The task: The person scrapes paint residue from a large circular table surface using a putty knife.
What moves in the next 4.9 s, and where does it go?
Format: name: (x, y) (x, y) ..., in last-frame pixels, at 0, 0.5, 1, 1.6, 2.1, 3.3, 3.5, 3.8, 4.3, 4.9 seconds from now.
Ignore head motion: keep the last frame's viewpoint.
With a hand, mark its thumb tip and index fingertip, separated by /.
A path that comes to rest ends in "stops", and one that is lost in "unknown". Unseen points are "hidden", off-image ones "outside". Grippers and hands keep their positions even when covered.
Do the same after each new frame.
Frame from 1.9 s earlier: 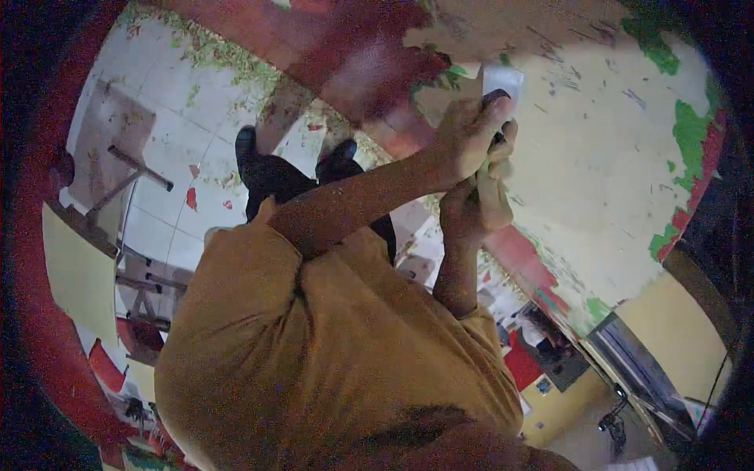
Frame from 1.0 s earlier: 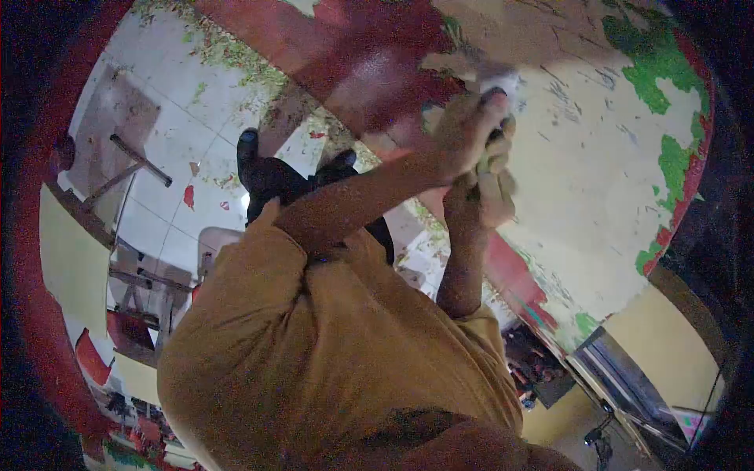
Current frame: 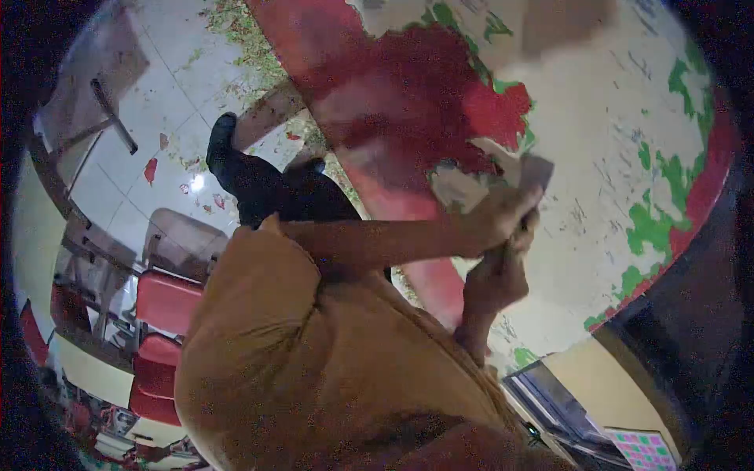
metal putty knife: (529, 192) (526, 170) (532, 176) (529, 170) (523, 150) (506, 135) (503, 127) (496, 125) (544, 164) (519, 141)
left hand: (537, 183)/(530, 216) (528, 180)/(526, 208) (539, 173)/(537, 204) (533, 167)/(531, 198) (522, 149)/(526, 181) (500, 131)/(519, 167) (498, 125)/(522, 160) (481, 127)/(516, 164) (530, 171)/(556, 198) (519, 144)/(550, 166)
right hand: (494, 239)/(499, 231) (505, 233)/(505, 224) (507, 238)/(512, 220) (508, 237)/(510, 222) (501, 216)/(501, 202) (515, 209)/(511, 179) (513, 207)/(511, 177) (508, 200)/(509, 167) (558, 247)/(553, 210) (559, 228)/(544, 192)

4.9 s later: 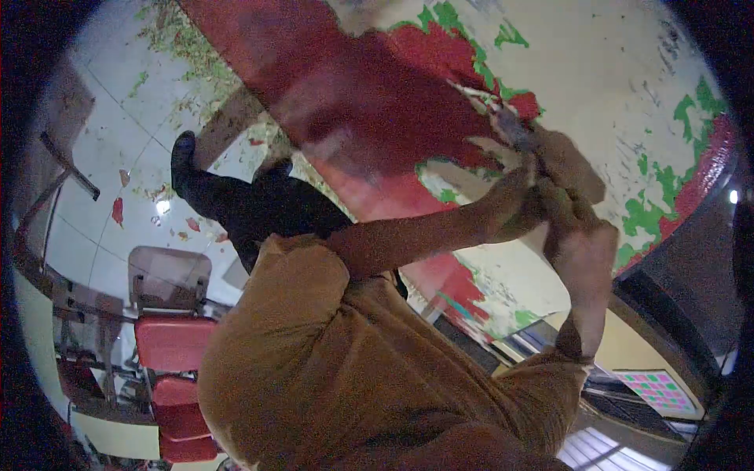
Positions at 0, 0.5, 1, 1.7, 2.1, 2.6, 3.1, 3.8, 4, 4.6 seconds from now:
metal putty knife: (528, 147) (546, 166) (512, 151) (450, 227) (445, 230) (537, 207) (518, 198) (498, 169) (499, 187) (495, 166)
left hand: (533, 155)/(560, 173) (555, 173)/(583, 188) (512, 149)/(542, 161) (493, 104)/(492, 90) (420, 105)/(411, 81) (479, 142)/(469, 143) (521, 200)/(537, 205) (496, 173)/(500, 197) (492, 180)/(498, 201) (488, 158)/(501, 185)
right hand: (566, 222)/(551, 192) (579, 232)/(570, 198) (541, 204)/(529, 166) (464, 256)/(453, 239) (460, 248)/(452, 228) (531, 257)/(538, 235) (505, 230)/(512, 212) (477, 217)/(496, 197) (474, 228)/(487, 214) (487, 217)/(491, 206)

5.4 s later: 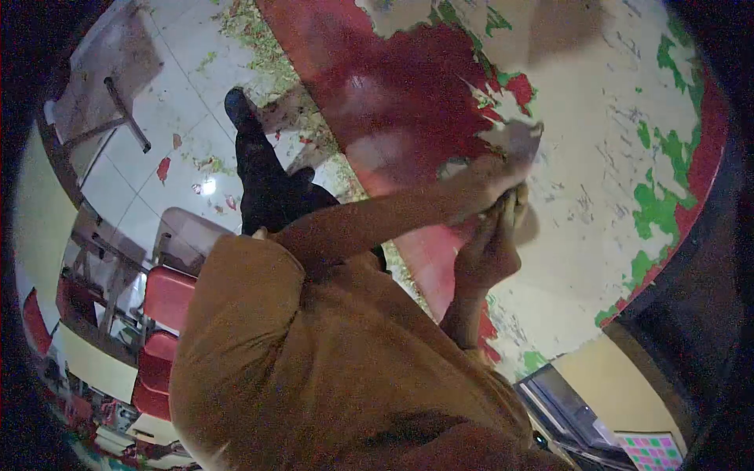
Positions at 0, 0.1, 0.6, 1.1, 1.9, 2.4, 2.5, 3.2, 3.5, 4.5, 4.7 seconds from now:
metal putty knife: (520, 159) (520, 141) (496, 191) (494, 171) (501, 117) (513, 128) (519, 152) (505, 115) (509, 113) (515, 143) (503, 111)
left hand: (531, 167)/(518, 202) (525, 147)/(520, 184) (503, 134)/(500, 133) (495, 146)/(505, 162) (510, 128)/(515, 155) (514, 128)/(521, 157) (522, 151)/(524, 185) (512, 131)/(514, 162) (513, 116)/(516, 148) (518, 139)/(517, 176) (511, 124)/(511, 162)
right hand: (492, 198)/(504, 181) (491, 197)/(506, 180) (485, 228)/(498, 207) (481, 209)/(494, 189) (491, 209)/(503, 196) (482, 201)/(500, 178) (487, 213)/(506, 189) (482, 196)/(496, 173) (485, 194)/(498, 170) (492, 193)/(502, 168) (484, 184)/(493, 159)

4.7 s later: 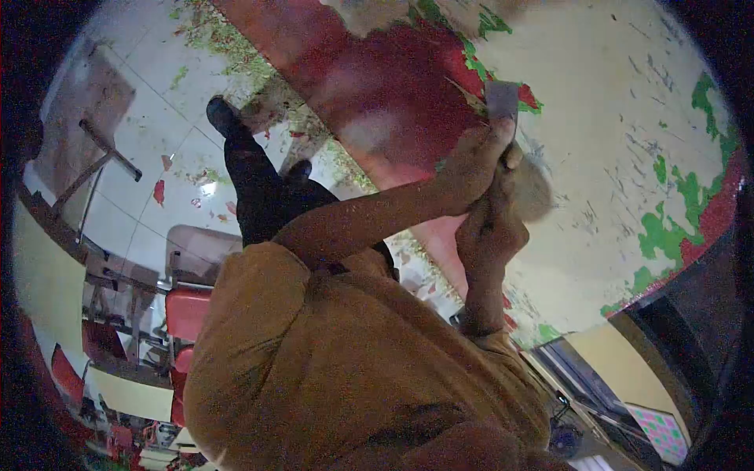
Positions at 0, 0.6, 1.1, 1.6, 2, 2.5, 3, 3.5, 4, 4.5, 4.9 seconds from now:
metal putty knife: (502, 119) (511, 145) (521, 146) (521, 135) (523, 130) (513, 142) (521, 144) (519, 142) (527, 135) (526, 166) (482, 100)
left hand: (512, 137)/(513, 175) (517, 147)/(515, 186) (527, 149)/(519, 188) (528, 138)/(522, 176) (528, 132)/(524, 175) (518, 135)/(516, 178) (529, 141)/(521, 182) (523, 137)/(521, 180) (532, 126)/(530, 171) (524, 146)/(523, 185) (466, 97)/(484, 135)
right hand: (485, 200)/(493, 173) (496, 212)/(504, 190) (495, 217)/(503, 197) (494, 208)/(501, 188) (499, 207)/(511, 179) (488, 217)/(508, 183) (502, 209)/(507, 184) (495, 210)/(500, 186) (498, 196)/(500, 181) (497, 209)/(509, 187) (474, 176)/(476, 153)

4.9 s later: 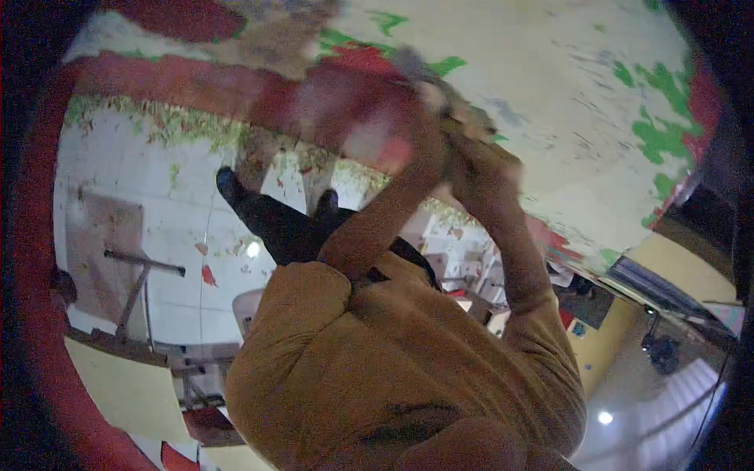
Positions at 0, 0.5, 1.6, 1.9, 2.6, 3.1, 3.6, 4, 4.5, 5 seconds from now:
metal putty knife: (430, 88) (567, 218) (484, 230) (485, 236) (310, 100) (279, 57) (280, 50) (283, 48) (268, 45) (250, 50)
left hand: (416, 93)/(450, 118) (448, 114)/(430, 77) (452, 134)/(428, 93) (379, 41)/outside (310, 76)/(323, 90) (288, 51)/(282, 66) (307, 48)/(297, 75) (306, 51)/(289, 78) (295, 56)/(284, 56) (260, 40)/(249, 65)
right hand: (458, 161)/(449, 141) (552, 234)/(553, 221) (482, 249)/(488, 251) (478, 259)/(479, 252) (309, 149)/(299, 137) (249, 102)/(242, 99) (246, 94)/(267, 70) (245, 98)/(259, 74) (235, 98)/(261, 72) (188, 115)/(234, 85)

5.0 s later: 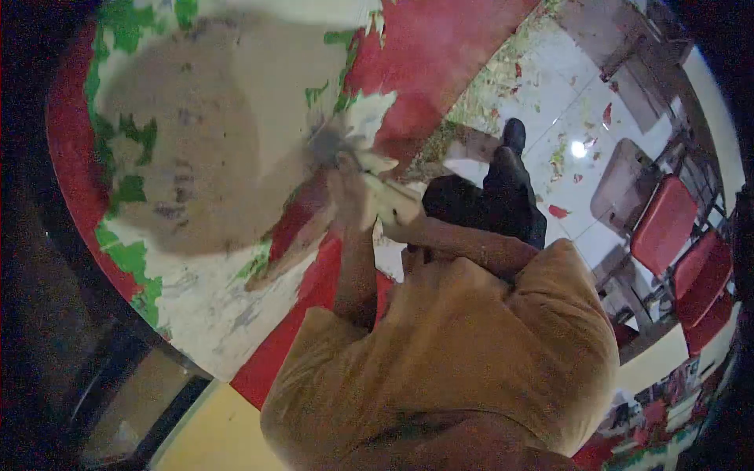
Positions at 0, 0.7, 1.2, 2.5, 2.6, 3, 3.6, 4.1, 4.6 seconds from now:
metal putty knife: (345, 161) (325, 171) (323, 162) (338, 132) (342, 135) (330, 133) (335, 97) (327, 122) (350, 114)
left hand: (340, 153)/(361, 154) (329, 161)/(344, 162) (327, 148)/(343, 167) (349, 124)/(363, 137) (353, 119)/(367, 134) (342, 124)/(357, 137) (343, 90)/(367, 105) (337, 109)/(349, 125) (357, 96)/(375, 115)
right hand: (374, 208)/(364, 179) (338, 217)/(335, 196) (340, 203)/(335, 186) (362, 177)/(357, 159) (365, 175)/(360, 154) (357, 189)/(351, 168) (353, 152)/(343, 130) (361, 167)/(351, 145) (381, 142)/(373, 121)

